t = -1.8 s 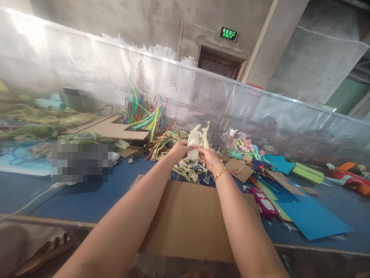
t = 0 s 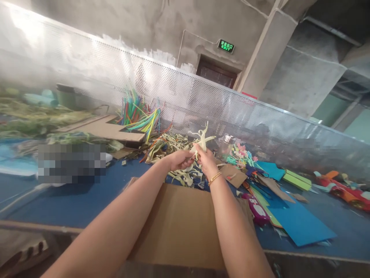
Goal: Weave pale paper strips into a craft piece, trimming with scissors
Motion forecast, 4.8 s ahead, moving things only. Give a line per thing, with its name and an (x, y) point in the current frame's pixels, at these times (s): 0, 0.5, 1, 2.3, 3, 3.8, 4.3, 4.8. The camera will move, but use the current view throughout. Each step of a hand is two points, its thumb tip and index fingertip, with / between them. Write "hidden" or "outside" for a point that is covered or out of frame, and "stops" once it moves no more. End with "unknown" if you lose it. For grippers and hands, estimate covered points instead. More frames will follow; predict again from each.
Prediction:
wide pale strip: (199, 145) (201, 152) (200, 154) (203, 155) (194, 145) (193, 144) (177, 134) (168, 135)
forked pale strip: (203, 140) (217, 145) (219, 146) (218, 146) (205, 146) (195, 151) (189, 155) (197, 157)
left hand: (196, 154)/(193, 158) (194, 160)/(195, 160) (192, 165)/(197, 161) (197, 166)/(199, 164) (195, 160)/(192, 159) (199, 156)/(196, 155) (186, 137)/(180, 140) (179, 138)/(173, 143)
right hand: (198, 144)/(195, 147) (209, 143)/(207, 148) (213, 142)/(209, 147) (207, 144)/(204, 149) (193, 150)/(196, 153) (188, 155)/(191, 158) (187, 155)/(189, 158) (200, 169)/(206, 167)

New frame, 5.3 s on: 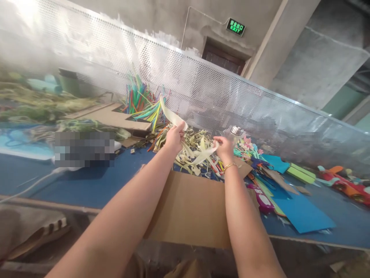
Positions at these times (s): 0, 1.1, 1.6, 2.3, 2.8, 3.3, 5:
wide pale strip: (173, 118) (173, 121) (170, 120) (174, 124) (183, 127) (171, 128) (187, 133)
curved pale strip: (204, 155) (202, 159) (202, 147) (198, 159) hidden hidden hidden
red and yellow scissors: (216, 167) (215, 165) (219, 141) (222, 133) (208, 137) (211, 138) (211, 162)
left hand: (186, 122)/(180, 128) (187, 125)/(181, 130) (187, 123)/(182, 126) (192, 126)/(186, 126) (201, 132)/(196, 136) (192, 127)/(189, 130) (203, 139)/(197, 143)
right hand: (214, 144)/(212, 140) (219, 170)/(219, 166) (214, 145)/(216, 139) (216, 137)/(225, 130) (199, 137)/(207, 133) (203, 134)/(205, 136) (211, 161)/(211, 158)

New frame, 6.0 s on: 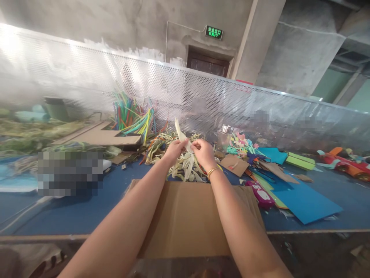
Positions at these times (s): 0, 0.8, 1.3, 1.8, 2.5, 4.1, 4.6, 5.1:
wide pale strip: (183, 138) (177, 143) (177, 148) (184, 159) (168, 136) (189, 136) (183, 135) (182, 136)
forked pale strip: (195, 146) (195, 146) (195, 146) (199, 135) hidden hidden hidden hidden
left hand: (189, 139)/(187, 147) (175, 131)/(177, 136) (165, 130)/(166, 135) (170, 136)/(170, 139) (176, 135)/(176, 136) (187, 143)/(181, 147) unknown
right hand: (191, 147)/(191, 147) (183, 154)/(182, 157) (183, 156)/(183, 160) (196, 143)/(198, 148) unknown

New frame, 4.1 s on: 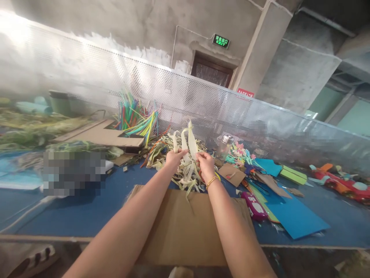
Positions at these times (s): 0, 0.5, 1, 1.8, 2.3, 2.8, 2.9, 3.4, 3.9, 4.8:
wide pale strip: (192, 144) (186, 143) (186, 143) (185, 153) (194, 146) (189, 148) (185, 149) (196, 146) (197, 145) (210, 147)
right hand: (196, 154)/(196, 155) (192, 154)/(190, 155) (190, 154)/(190, 155) (189, 163)/(190, 163) (191, 158)/(193, 158) (186, 161)/(188, 161) (184, 162)/(186, 163) (190, 156)/(193, 156) (192, 156)/(195, 155) unknown

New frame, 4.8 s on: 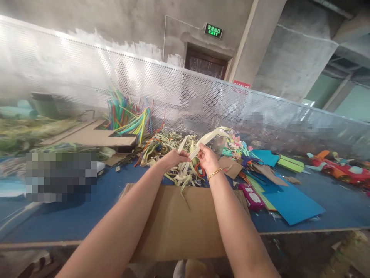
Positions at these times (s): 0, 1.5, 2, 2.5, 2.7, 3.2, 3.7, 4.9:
wide pale strip: (203, 141) (196, 139) (191, 138) (190, 139) (189, 139) (194, 141) (185, 143) (199, 142)
left hand: (193, 161)/(190, 159) (189, 150)/(183, 152) (188, 151)/(184, 153) (188, 151)/(183, 151) (187, 151)/(181, 149) (178, 142)/(181, 143) (181, 142)/(183, 146) unknown

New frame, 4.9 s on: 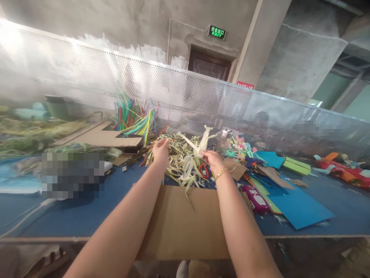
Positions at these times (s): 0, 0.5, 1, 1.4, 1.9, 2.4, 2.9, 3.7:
wide pale strip: (203, 143) (194, 143) (194, 143) (193, 141) (190, 140) (189, 139) (188, 139) (184, 152)
right hand: (199, 152)/(202, 154) (190, 151)/(192, 154) (192, 152)/(195, 157) (191, 152)/(193, 155) (190, 154)/(191, 156) (187, 155)/(189, 156) (188, 154)/(188, 156) (194, 163)/(194, 165)

